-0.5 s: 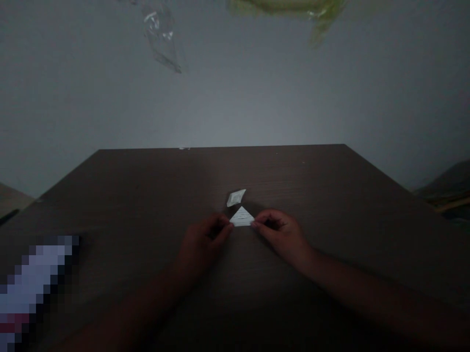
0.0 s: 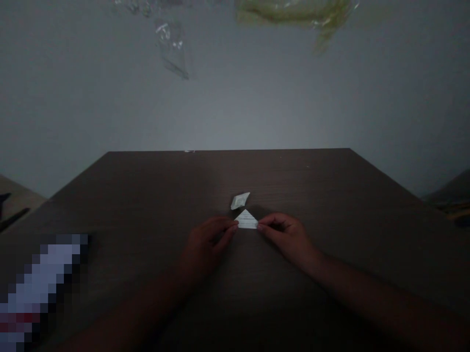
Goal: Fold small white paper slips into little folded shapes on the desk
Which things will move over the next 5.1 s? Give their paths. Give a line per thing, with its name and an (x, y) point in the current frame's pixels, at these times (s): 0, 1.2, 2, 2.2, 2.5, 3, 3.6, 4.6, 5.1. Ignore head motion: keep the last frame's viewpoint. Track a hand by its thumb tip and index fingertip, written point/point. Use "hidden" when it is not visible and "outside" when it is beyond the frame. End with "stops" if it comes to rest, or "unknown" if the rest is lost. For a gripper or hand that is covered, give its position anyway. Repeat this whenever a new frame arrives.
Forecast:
small white folded paper slip: (246, 220) (248, 238) (246, 235) (248, 235) (249, 234) (259, 242) (248, 238) (248, 241) (254, 251)
left hand: (233, 227)/(240, 227) (235, 243)/(236, 251) (242, 246)/(249, 230) (245, 247)/(248, 231) (243, 244)/(245, 231) (249, 255)/(255, 238) (247, 249)/(251, 232) (242, 237)/(244, 238) (247, 250)/(254, 249)
right hand: (256, 225)/(258, 226) (259, 237)/(259, 242) (251, 237)/(253, 233) (249, 246)/(250, 233) (251, 241)/(250, 231) (251, 242)/(253, 239) (254, 242)/(255, 231) (252, 248)/(255, 234) (250, 242)/(251, 243)

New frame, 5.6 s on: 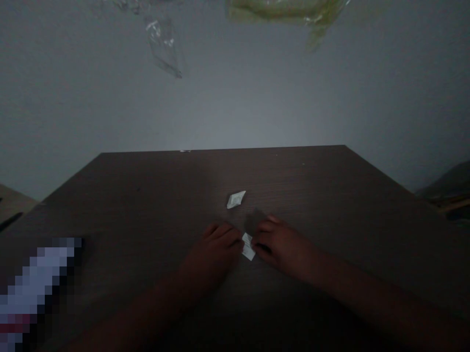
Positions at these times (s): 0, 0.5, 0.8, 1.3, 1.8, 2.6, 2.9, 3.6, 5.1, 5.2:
small white folded paper slip: (248, 246) (248, 246) (248, 250) (246, 250) (243, 236) (248, 244) (248, 244) (248, 241) (246, 248) (245, 246)
left hand: (237, 251)/(243, 254) (238, 253)/(241, 256) (237, 256)/(243, 254) (234, 248)/(237, 252) (234, 237)/(235, 239) (240, 245)/(230, 250) (240, 245)/(227, 242) (236, 246)/(229, 246) unknown
right hand: (252, 250)/(253, 256) (251, 261)/(252, 258) (253, 268)/(249, 254) (247, 246)/(252, 251) (249, 237)/(248, 239) (250, 238)/(259, 239) (250, 236)/(264, 237) (252, 234)/(266, 236) (249, 241)/(247, 234) (250, 244)/(245, 241)

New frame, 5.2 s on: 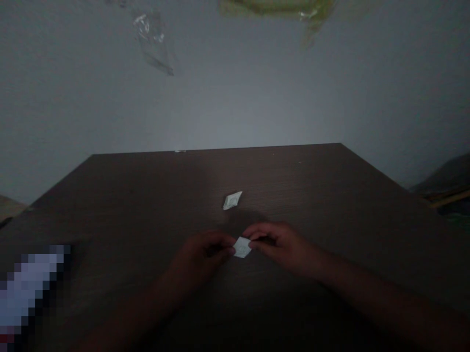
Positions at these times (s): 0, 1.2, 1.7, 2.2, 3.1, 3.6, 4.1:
small white folded paper slip: (242, 247) (242, 238) (243, 239) (242, 247) (242, 252) (241, 246) (238, 245)
right hand: (247, 245)/(242, 241) (243, 239)/(251, 241) (245, 242)/(260, 240) (242, 253)/(247, 246) (241, 256)/(251, 268) (242, 249)/(243, 255) (244, 254)/(242, 248)

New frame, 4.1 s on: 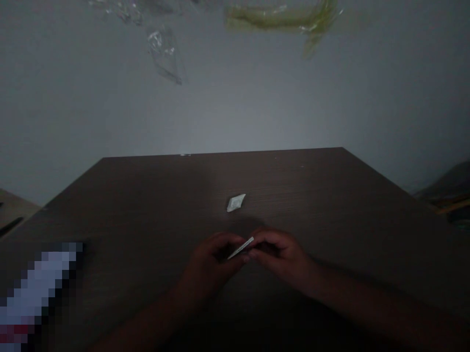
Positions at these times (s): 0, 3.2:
small white folded paper slip: (242, 247) (246, 260)
left hand: (251, 255)/(248, 249) (246, 261)/(244, 266)
right hand: (247, 257)/(246, 250) (246, 262)/(252, 268)

